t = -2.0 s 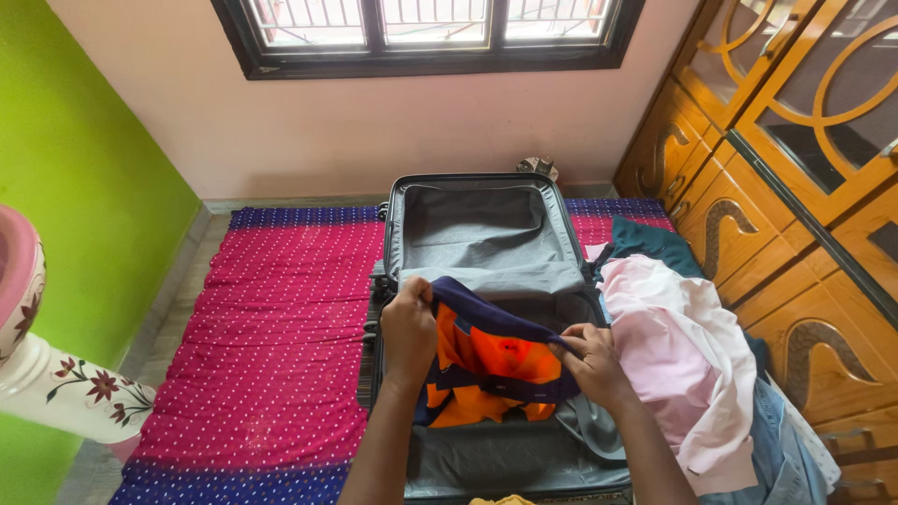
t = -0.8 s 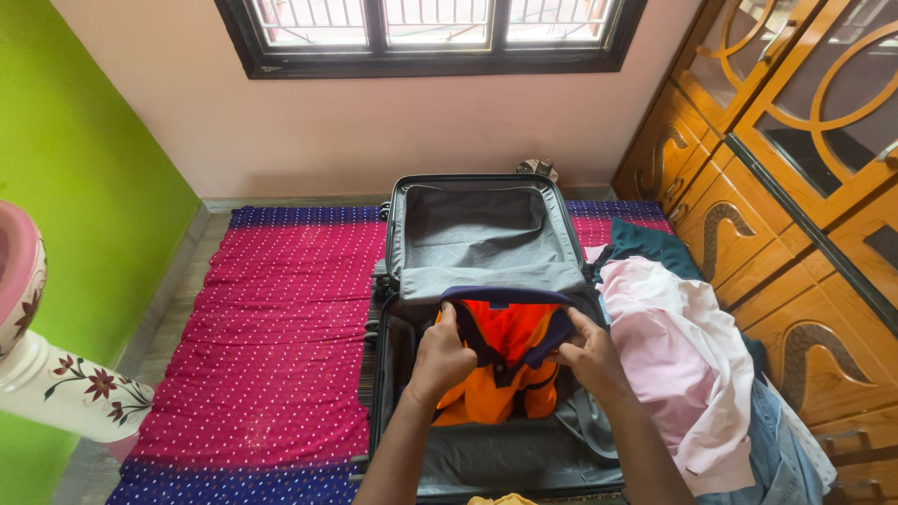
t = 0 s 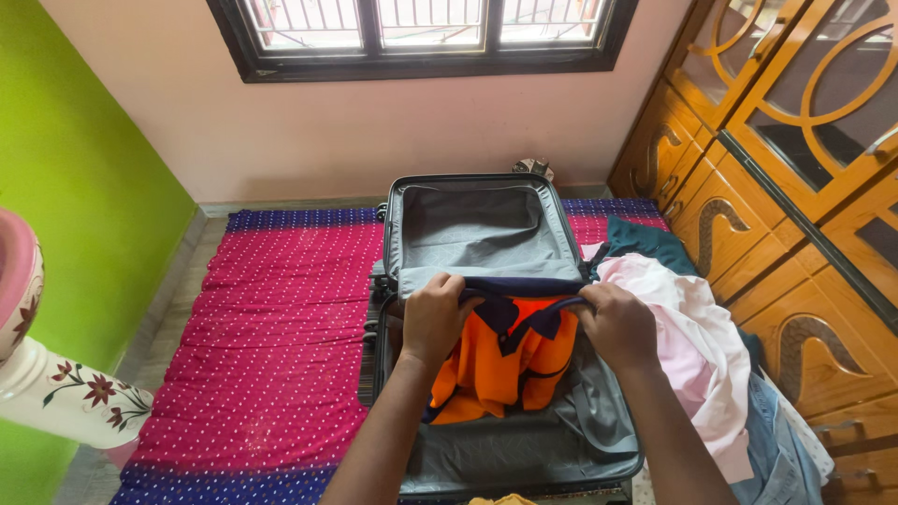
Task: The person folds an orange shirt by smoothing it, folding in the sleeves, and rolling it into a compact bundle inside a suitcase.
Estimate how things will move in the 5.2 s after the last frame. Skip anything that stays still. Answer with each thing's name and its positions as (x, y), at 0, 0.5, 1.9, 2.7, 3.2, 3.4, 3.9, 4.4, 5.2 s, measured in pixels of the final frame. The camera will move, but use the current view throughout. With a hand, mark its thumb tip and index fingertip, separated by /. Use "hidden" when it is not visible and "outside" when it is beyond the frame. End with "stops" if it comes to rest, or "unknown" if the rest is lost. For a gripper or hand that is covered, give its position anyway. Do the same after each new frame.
orange polo shirt with navy trim: (505, 353) (506, 324) (553, 230) (519, 306) (512, 312) (505, 319) (519, 324) (523, 326) (531, 326)
left hand: (481, 299)/(460, 294) (507, 260)/(490, 224) (529, 23)/outside (559, 158)/(544, 59) (541, 150)/(512, 128) (542, 122)/(538, 135) (520, 176)/(561, 175) (543, 222)/(549, 151) (497, 197)/(522, 167)
right hand: (569, 306)/(583, 297) (585, 248)/(611, 250) (736, 33)/(807, 12) (558, 130)/(587, 112) (536, 167)/(578, 127) (504, 212)/(555, 136) (568, 200)/(568, 173) (574, 207)/(569, 173) (630, 226)/(654, 209)

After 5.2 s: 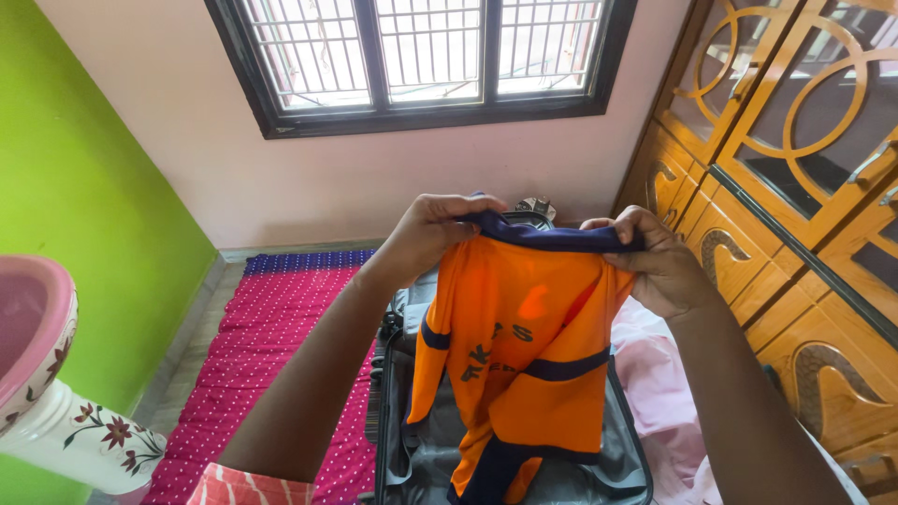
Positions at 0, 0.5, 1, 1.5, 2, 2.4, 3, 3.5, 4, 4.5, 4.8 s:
orange polo shirt with navy trim: (522, 351) (523, 351) (489, 357) (493, 358) (519, 348) (534, 329) (529, 302) (512, 370) (495, 424) (489, 404) (495, 397)
left hand: (483, 232)/(504, 206) (480, 208)/(478, 196) (489, 232)/(483, 208) (483, 231)/(477, 207) (482, 257)/(474, 204) (477, 204)/(489, 147) (451, 126)/outside (440, 226)/(442, 147) (452, 393)/(473, 355) (449, 341)/(453, 312) (451, 312)/(449, 291)
right hand: (606, 254)/(626, 237) (604, 224)/(583, 234) (546, 282)/(553, 277) (555, 300)/(557, 304) (593, 248)/(609, 234) (629, 181)/(652, 155) (723, 122)/(770, 73) (609, 234)/(628, 206) (552, 382)/(555, 365) (530, 338)/(530, 318) (522, 313)/(529, 296)

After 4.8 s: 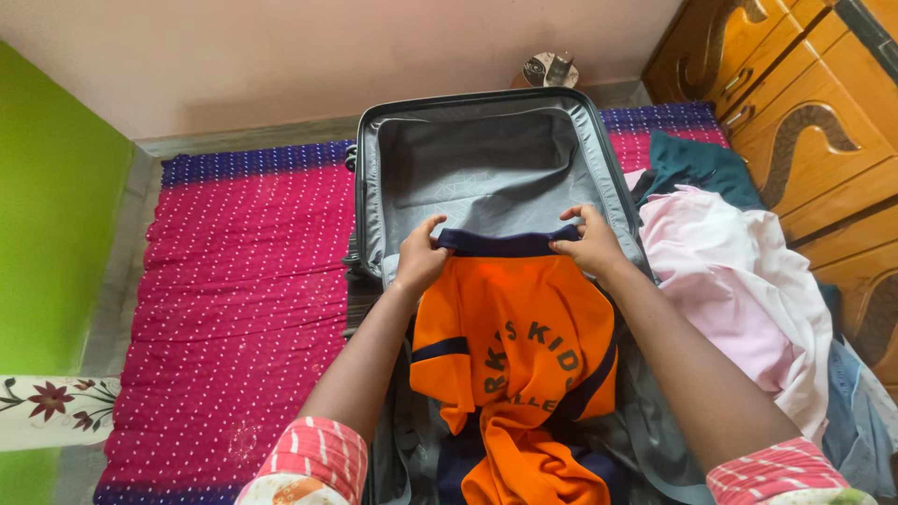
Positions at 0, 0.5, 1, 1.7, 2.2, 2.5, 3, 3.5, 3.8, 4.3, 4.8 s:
orange polo shirt with navy trim: (516, 376) (511, 354) (514, 366) (533, 375) (524, 381) (521, 381) (527, 377) (542, 406) (540, 421) (547, 433) (537, 423)
left hand: (448, 248)/(443, 215) (425, 260)/(420, 251) (460, 388)/(421, 365) (302, 318)/(299, 323) (409, 413)/(406, 408) (468, 477)/(406, 455) (456, 468)/(450, 455) outside/(383, 496) outside outside outside
right hand: (553, 247)/(564, 220) (594, 261)/(607, 254) (576, 373)/(600, 354) (715, 293)/(729, 294) (623, 425)/(660, 447) (593, 480)/(637, 472) (637, 456)/(645, 428) outside/(711, 458) outside/(732, 467) outside outside

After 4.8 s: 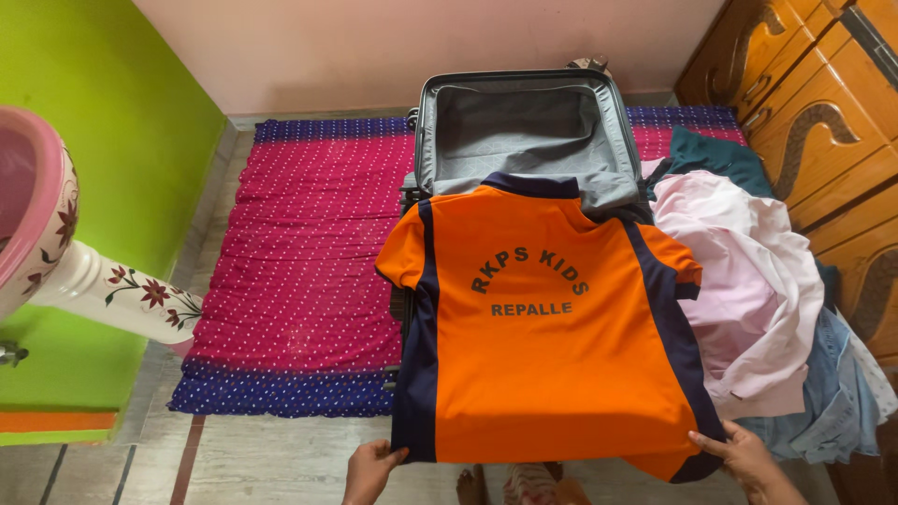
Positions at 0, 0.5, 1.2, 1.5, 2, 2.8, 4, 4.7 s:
orange polo shirt with navy trim: (536, 323) (537, 332) (528, 323) (528, 323) (530, 317) (539, 270) (536, 288) (535, 293)
left hand: (405, 453)/(393, 460) (399, 445)/(393, 434) (468, 319)/(469, 301) (473, 270)/(487, 249) (486, 239)/(483, 241) (487, 148)/(495, 125) (406, 194)/(395, 187) (392, 239)/(391, 245)
right hand: (684, 430)/(683, 418) (670, 438)/(672, 431) (680, 303)/(683, 292) (585, 270)/(585, 257) (561, 254)/(559, 246) (589, 149)/(595, 128) (543, 184)/(544, 175) (442, 253)/(440, 246)

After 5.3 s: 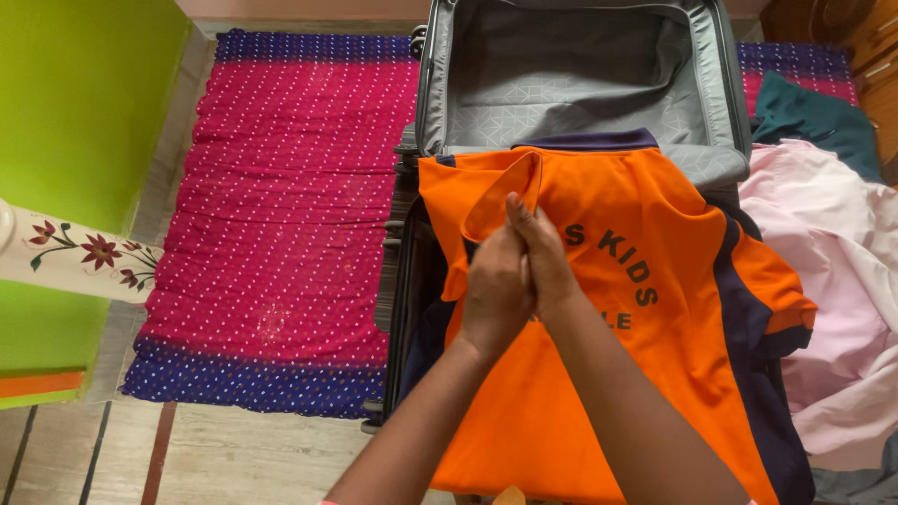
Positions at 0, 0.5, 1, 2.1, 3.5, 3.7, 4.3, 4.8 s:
orange polo shirt with navy trim: (596, 325) (589, 318) (588, 316) (604, 317) (624, 363) (627, 369) (630, 383) (629, 377)
left hand: (530, 248)/(531, 228) (460, 195)/(479, 139) (507, 156)/(492, 147) (479, 181)/(464, 160) (477, 494)/(480, 474) outside/(498, 492) outside outside
right hand: (515, 205)/(504, 205) (580, 201)/(578, 180) (570, 208)/(600, 178) (595, 228)/(607, 206) (490, 439)/(479, 450) (509, 436)/(504, 441) (524, 456)/(509, 454) (514, 494)/(520, 502)

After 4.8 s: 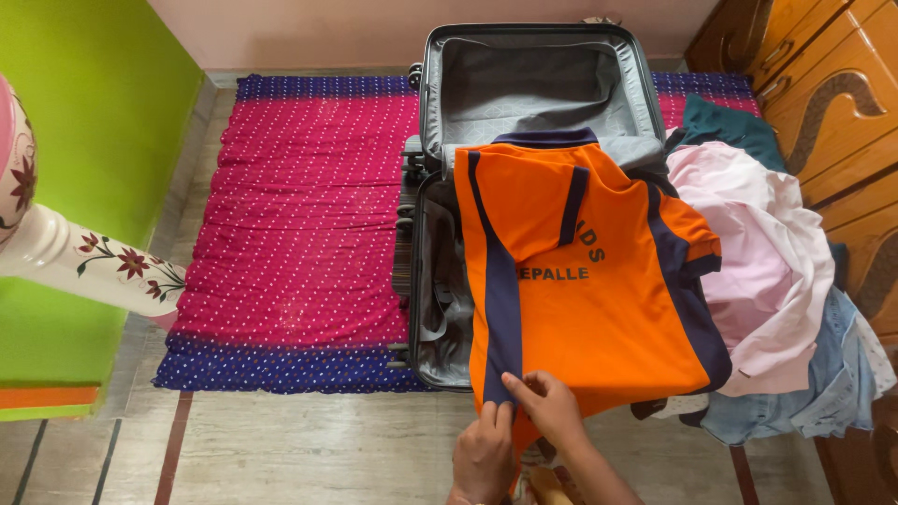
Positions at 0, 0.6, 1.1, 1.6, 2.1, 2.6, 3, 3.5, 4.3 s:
orange polo shirt with navy trim: (582, 276) (588, 277) (587, 281) (589, 272) (591, 280) (571, 286) (577, 286) (600, 268) (585, 271)
left hand: (504, 433)/(509, 416) (509, 421)/(490, 388) (484, 432)/(480, 418) (535, 403)/(527, 403) (541, 378)/(539, 368) (521, 378)/(519, 369) (522, 368)/(522, 357) (593, 264)/(590, 255) (587, 233)/(594, 223)
right hand: (508, 378)/(514, 389) (539, 381)/(530, 376) (535, 405)/(559, 405) (642, 370)/(646, 368) (707, 299)/(712, 297) (688, 268)/(705, 260) (707, 251)/(715, 238) (741, 188)/(738, 175) (656, 215)/(648, 190)

